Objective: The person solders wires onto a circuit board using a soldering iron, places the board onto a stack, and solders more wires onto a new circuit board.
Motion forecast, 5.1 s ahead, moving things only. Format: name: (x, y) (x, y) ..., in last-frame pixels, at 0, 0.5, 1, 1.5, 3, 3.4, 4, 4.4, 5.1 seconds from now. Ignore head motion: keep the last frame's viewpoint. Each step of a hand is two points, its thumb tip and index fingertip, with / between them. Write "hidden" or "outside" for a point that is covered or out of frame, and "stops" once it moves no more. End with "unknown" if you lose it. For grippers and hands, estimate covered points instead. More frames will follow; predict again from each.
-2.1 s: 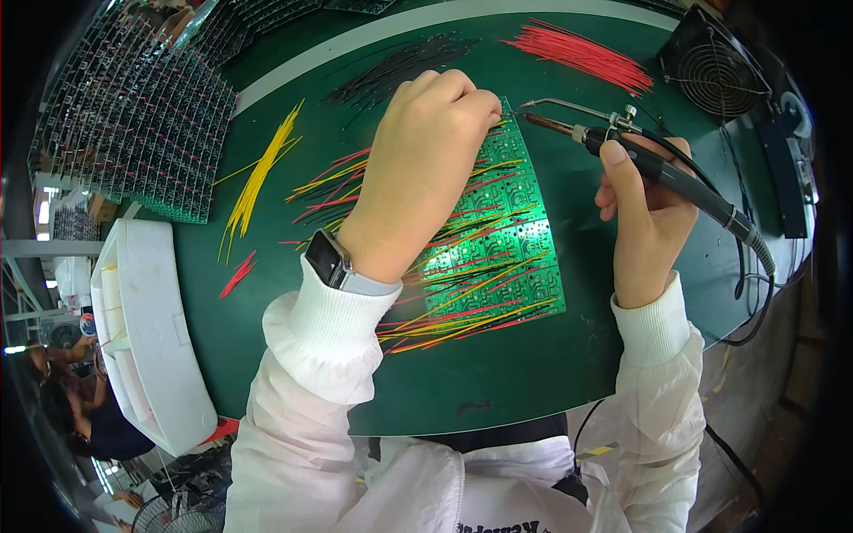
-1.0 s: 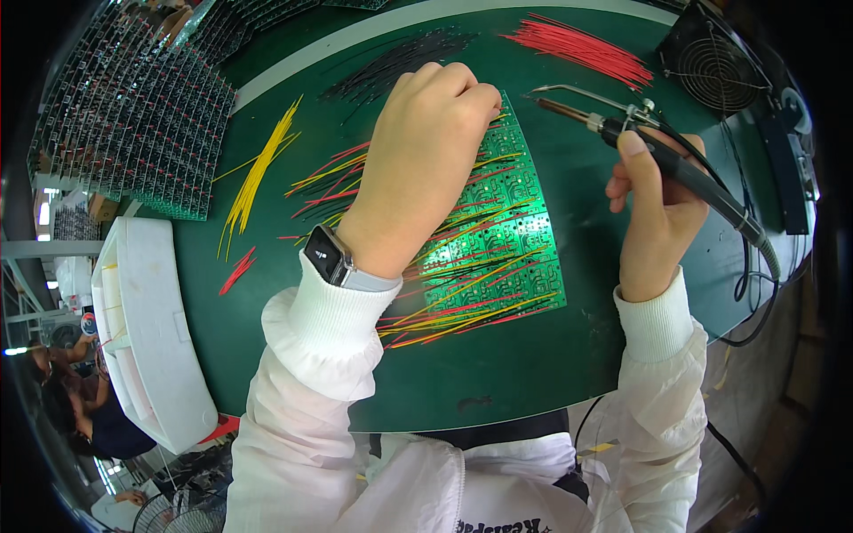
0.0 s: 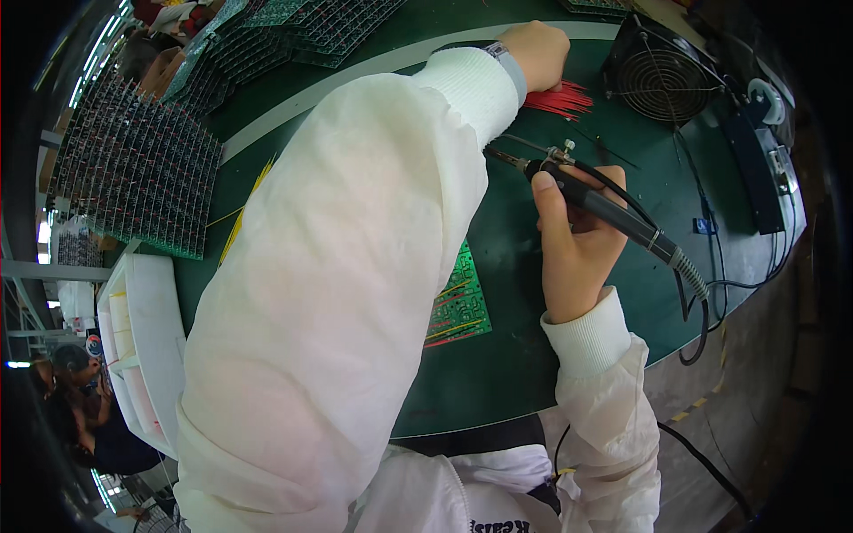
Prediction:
soldering iron with solder feed tube: (584, 196) (577, 194) (592, 223) (581, 234) (565, 234) (564, 234) (567, 234) (584, 219) (581, 227)
long red wire: hidden (527, 63) (424, 183) (434, 193) (437, 196) (438, 196) (436, 195) hidden hidden
left hand: (553, 84)/(551, 75) (545, 50)/(542, 50) (413, 195)/(414, 185) (424, 207)/(424, 199) (422, 208)/(419, 202) (421, 208)/(419, 201) (421, 208)/(419, 202) (415, 200)/(411, 190) (556, 94)/(556, 87)
right hand: (535, 177)/(559, 178) (531, 176)/(555, 180) (546, 203)/(570, 201) (545, 221)/(572, 216) (524, 228)/(551, 222) (524, 228)/(550, 222) (527, 224)/(556, 223) (548, 206)/(574, 204) (537, 204)/(561, 208)

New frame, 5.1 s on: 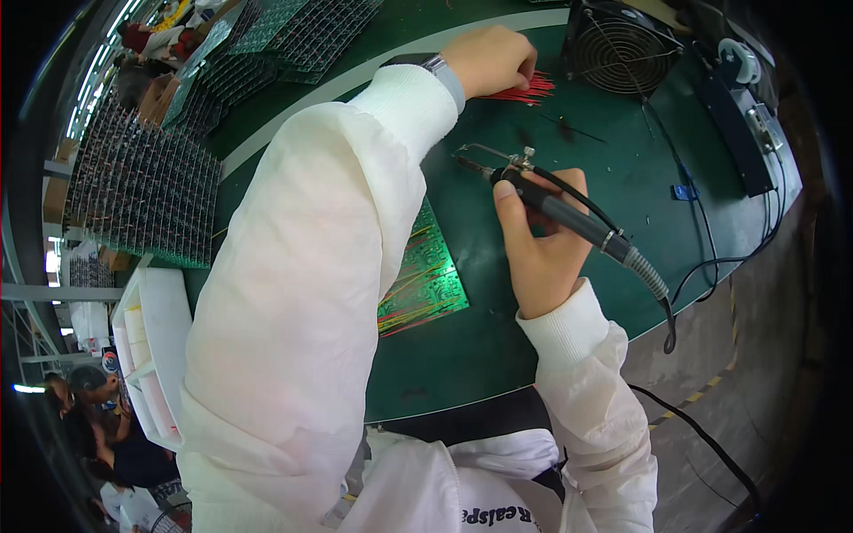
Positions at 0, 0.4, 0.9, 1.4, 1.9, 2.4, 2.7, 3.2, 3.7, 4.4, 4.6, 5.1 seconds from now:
soldering iron with solder feed tube: (544, 201) (537, 201) (538, 200) (545, 202) (557, 245) (555, 262) (553, 257) (547, 257) stops
long red wire: hidden hidden (521, 85) (461, 57) (420, 219) (429, 218) stops
left hand: (522, 82)/(522, 75) (518, 77)/(517, 72) (520, 83)/(520, 79) (475, 57)/(474, 46) (413, 226)/(409, 219) stops
right hand: (498, 184)/(523, 185) (494, 185)/(519, 186) (494, 186)/(518, 187) (499, 187)/(521, 189) (516, 238)/(545, 227) (524, 249)/(552, 244) (521, 247)/(549, 242) (515, 250)/(544, 241) (514, 251)/(543, 242) (506, 252)/(537, 240) (504, 255)/(535, 240) (509, 250)/(539, 241)

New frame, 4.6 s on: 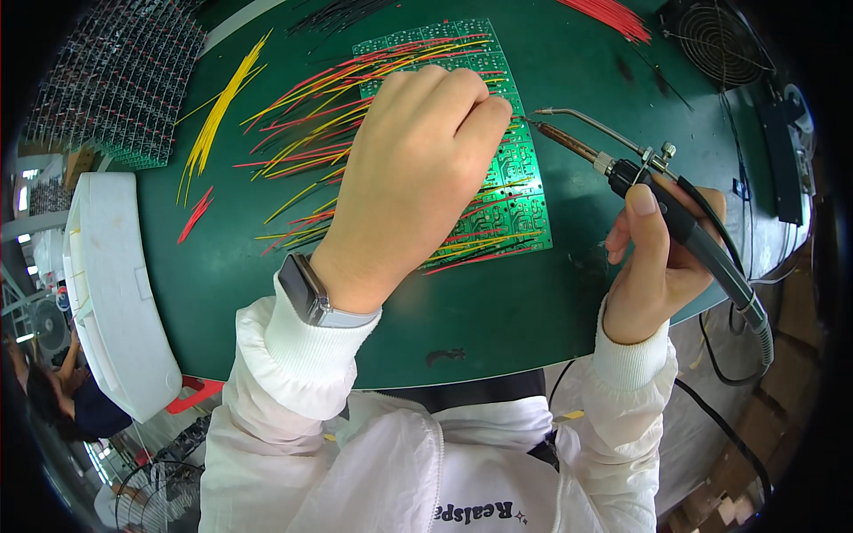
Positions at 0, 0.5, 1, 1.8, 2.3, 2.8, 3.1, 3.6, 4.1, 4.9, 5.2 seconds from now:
soldering iron with solder feed tube: (662, 205) (663, 205) (682, 202) (668, 207) (674, 213) (671, 288) (665, 283) (665, 283) (663, 282) (664, 281) (670, 285)
long red wire: hidden hidden hidden (610, 26) (602, 4) (519, 170) (526, 173) (529, 172) (530, 171) (531, 172) hidden
left hand: (483, 127)/(492, 114) (485, 128)/(494, 115) (483, 129)/(489, 113) (604, 31)/(599, 22) (615, 17)/(614, 6) (492, 188)/(505, 173) (487, 190)/(509, 171) stops
right hand: (625, 190)/(650, 184) (630, 186)/(655, 187) (658, 175)/(673, 187) (635, 183)/(655, 187) (645, 188)/(661, 195) (654, 266)/(668, 272) (649, 265)/(666, 272) (652, 266)/(665, 271) (650, 265)/(664, 268) (651, 261)/(661, 266) (662, 266)/(668, 270)

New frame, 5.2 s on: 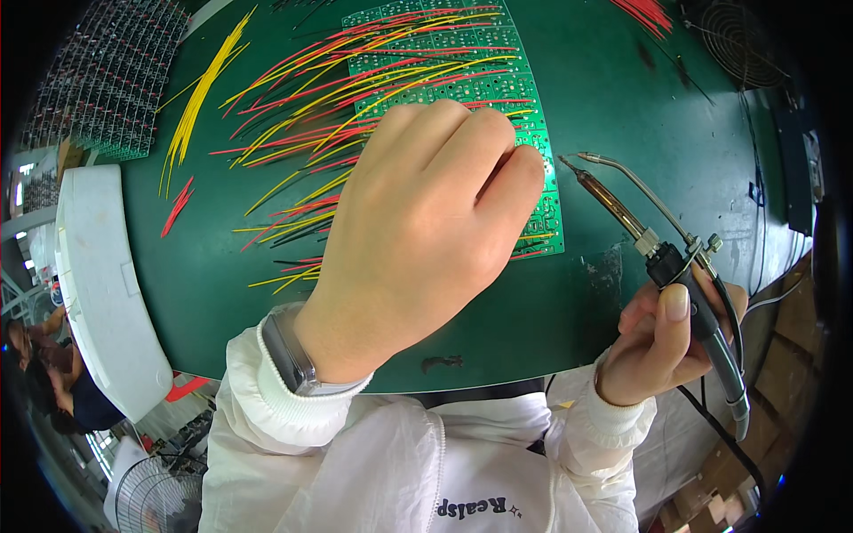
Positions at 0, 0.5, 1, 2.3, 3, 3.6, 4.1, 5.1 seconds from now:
soldering iron with solder feed tube: (689, 297) (690, 291) (677, 288) (685, 286) (681, 334) stops
long red wire: hidden hidden hidden (538, 167) (542, 221) stops
right hand: (685, 278)/(686, 279) (686, 274)/(690, 277) (648, 274)/(676, 274) (663, 270)/(682, 271) (674, 318)/(679, 318) (674, 323)/(677, 324) (668, 324)/(675, 322) (670, 324)/(670, 321)

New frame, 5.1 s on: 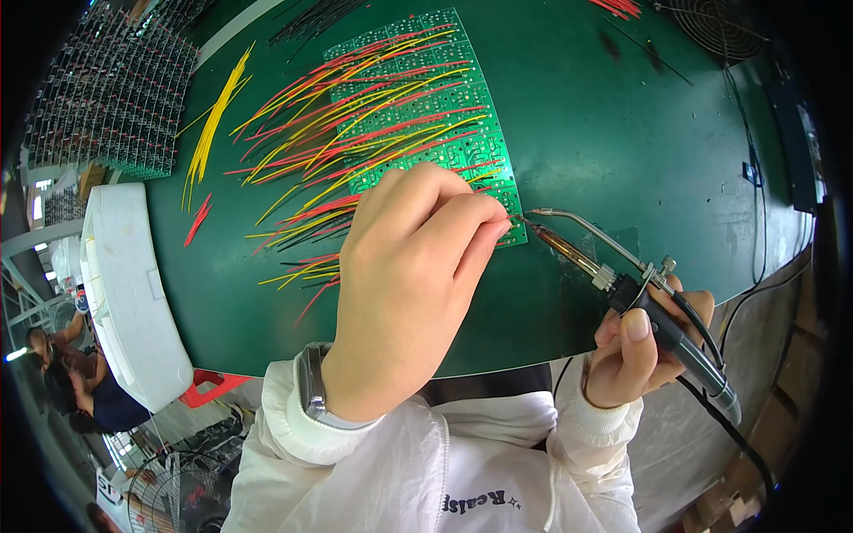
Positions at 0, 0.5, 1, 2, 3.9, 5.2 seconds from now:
soldering iron with solder feed tube: (653, 320) (665, 321) (719, 246) (692, 87) (598, 113) (573, 147)
green circuit board with red and yellow wires: (418, 127) (418, 127) (415, 132) (388, 167) hidden hidden
left hand: (481, 225)/(482, 215) (485, 224)/(486, 213) (476, 226)/(472, 201) (406, 272)/(384, 213) unknown
right hand: (639, 308)/(652, 309) (654, 303)/(663, 306) (717, 223)/(708, 222) (643, 39)/(659, 57) (547, 64)/(567, 67) (518, 88)/(552, 83)

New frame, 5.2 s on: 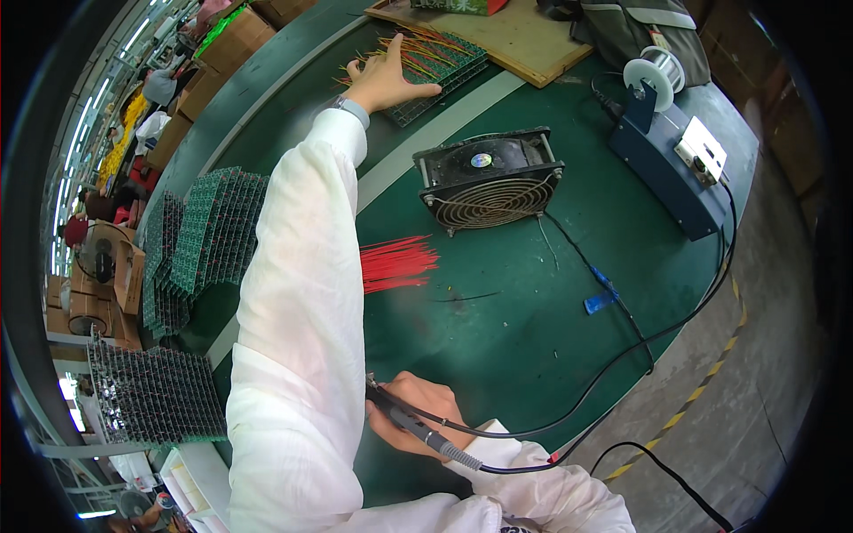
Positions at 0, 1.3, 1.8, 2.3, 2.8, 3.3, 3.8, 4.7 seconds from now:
soldering iron with solder feed tube: (407, 422) (407, 410) (413, 402) (435, 362) (440, 360) (439, 354) (440, 354) (424, 393)
green circuit board without wires: (207, 227) (200, 222) (162, 273) (341, 428) (365, 461) (362, 476) stops
short red wire: hidden hidden hidden hidden hidden hidden (265, 443) (347, 457)
left hand: (438, 94)/(397, 36) (210, 194)/(177, 163) (154, 299)/(184, 156) (375, 431)/(307, 375) (380, 451)/(309, 422) (258, 457)/(253, 452) (262, 448)/(259, 445) (345, 461)/(339, 458)
right hand: (371, 405)/(384, 397) (372, 402)/(386, 393) (383, 391)/(395, 383) (389, 359)/(411, 350) (395, 360)/(413, 348) (398, 354)/(417, 342) (399, 353)/(420, 338) (395, 393)/(413, 373)

